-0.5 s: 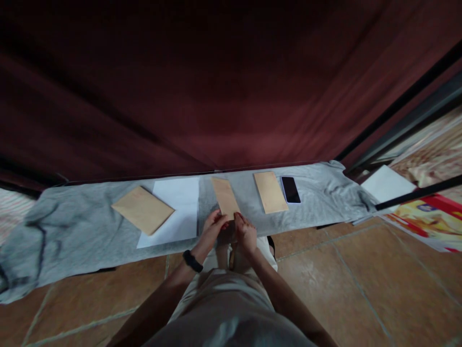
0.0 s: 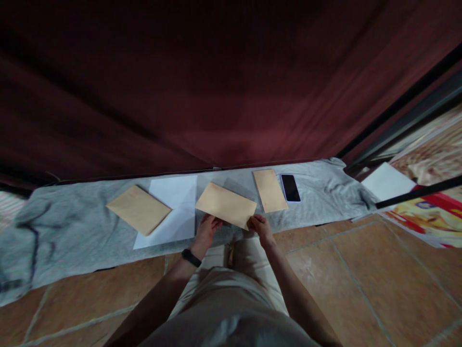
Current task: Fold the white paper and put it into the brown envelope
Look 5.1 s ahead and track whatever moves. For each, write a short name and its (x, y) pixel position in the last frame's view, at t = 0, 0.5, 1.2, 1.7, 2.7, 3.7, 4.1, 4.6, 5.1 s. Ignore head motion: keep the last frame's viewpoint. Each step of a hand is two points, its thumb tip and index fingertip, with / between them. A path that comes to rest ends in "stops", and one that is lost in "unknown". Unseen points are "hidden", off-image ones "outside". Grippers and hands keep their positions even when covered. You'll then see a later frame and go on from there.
brown envelope: (227, 205) (230, 214) (228, 212) (229, 213) (242, 200) (248, 196) (271, 188) stops
left hand: (216, 213)/(215, 213) (210, 223)/(205, 217) (233, 217)/(235, 205) (222, 215)/(218, 202) (225, 229)/(222, 217) (248, 219)/(245, 214) (267, 207)/(265, 201) (266, 208)/(262, 198) (265, 211)/(269, 201)
right hand: (250, 214)/(251, 223) (256, 213)/(254, 210) (236, 214)/(236, 204) (241, 217)/(249, 204) (256, 214)/(257, 214) (267, 211)/(267, 214) (288, 201)/(288, 204) (289, 205)/(289, 205) (288, 205)/(285, 204)

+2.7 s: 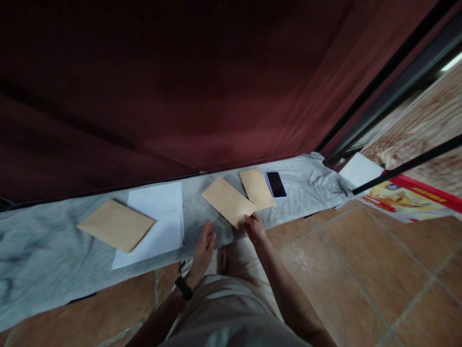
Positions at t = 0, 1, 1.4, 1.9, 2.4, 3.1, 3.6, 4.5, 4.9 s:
brown envelope: (229, 202) (235, 198) (257, 188) stops
left hand: (214, 234)/(211, 222) (237, 221)/(234, 217) (255, 206)/(253, 201) (255, 208)/(250, 198) (254, 211)/(257, 200) unknown
right hand: (245, 215)/(245, 215) (255, 211)/(256, 213) (274, 198)/(275, 201) (276, 202)/(276, 202) (275, 202)/(273, 201) (275, 201)/(273, 200) (275, 201)/(273, 200) (275, 201)/(274, 201) (272, 214)/(271, 208)

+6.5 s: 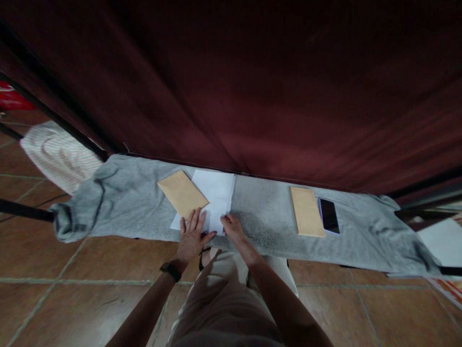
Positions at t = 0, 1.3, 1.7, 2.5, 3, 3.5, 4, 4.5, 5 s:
white paper sheet: (210, 201) (264, 211) (263, 210) (261, 210) (261, 210) (263, 211) (264, 211) stops
left hand: (214, 231)/(206, 213) (254, 234)/(257, 222) (264, 221)/(269, 208) (271, 208)/(274, 199) (253, 199)/(250, 188) (256, 228)/(256, 215) (249, 235)/(248, 221) (246, 232)/(246, 217) (246, 237)/(244, 224)
right hand: (222, 219)/(221, 223) (286, 234)/(283, 229) (267, 213)/(265, 204) (272, 215)/(274, 205) (271, 215)/(275, 204) (266, 222)/(269, 210) (280, 240)/(285, 227) (271, 241)/(272, 228) (271, 251)/(271, 234)

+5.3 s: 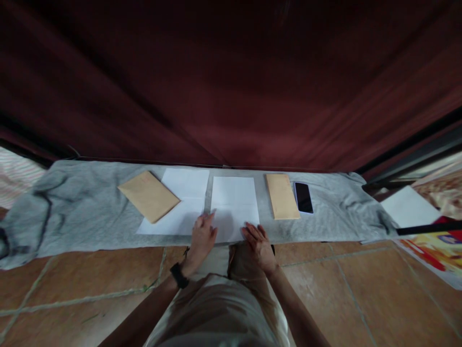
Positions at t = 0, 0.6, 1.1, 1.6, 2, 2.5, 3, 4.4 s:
left hand: (214, 227)/(215, 214) (239, 217)/(240, 204) (229, 246)/(232, 225) (224, 243)/(234, 229) (206, 238)/(221, 224) (207, 237)/(222, 231) (211, 222)/(217, 218) (214, 212)/(214, 204)
right hand: (249, 241)/(241, 230) (251, 242)/(241, 230) (260, 239)/(250, 226) (261, 236)/(253, 222) (263, 237)/(253, 225) (265, 238)/(258, 226) (260, 221)/(256, 218) (234, 203)/(235, 193)

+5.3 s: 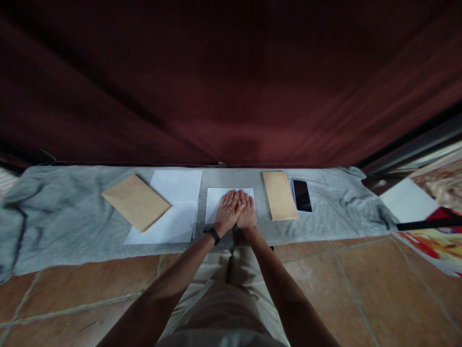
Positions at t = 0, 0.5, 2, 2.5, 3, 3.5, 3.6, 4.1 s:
left hand: (241, 206)/(239, 193) (229, 204)/(227, 192) (237, 208)/(239, 196) (236, 208)/(238, 197) (225, 203)/(221, 191) (223, 204)/(218, 191) (223, 204)/(218, 191) (220, 206)/(212, 193)
right hand: (237, 208)/(236, 194) (235, 204)/(237, 193) (240, 202)/(242, 191) (240, 201)/(243, 190) (243, 203)/(247, 192) (231, 208)/(233, 196) (230, 208)/(232, 197) (245, 214)/(250, 201)

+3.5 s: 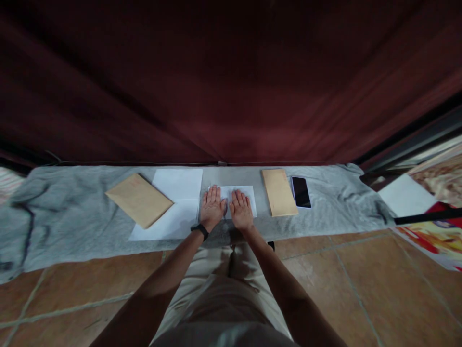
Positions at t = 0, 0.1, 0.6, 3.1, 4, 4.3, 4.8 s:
left hand: (224, 201)/(219, 189) (224, 201)/(219, 189) (221, 203)/(212, 190) (223, 202)/(222, 201) (240, 210)/(242, 199) (236, 212)/(234, 198) (226, 211)/(222, 198)
right hand: (231, 205)/(233, 193) (231, 205)/(232, 194) (245, 210)/(250, 198) (232, 212)/(235, 200) (243, 217)/(244, 205) (246, 217)/(247, 205) (247, 203)/(244, 203)

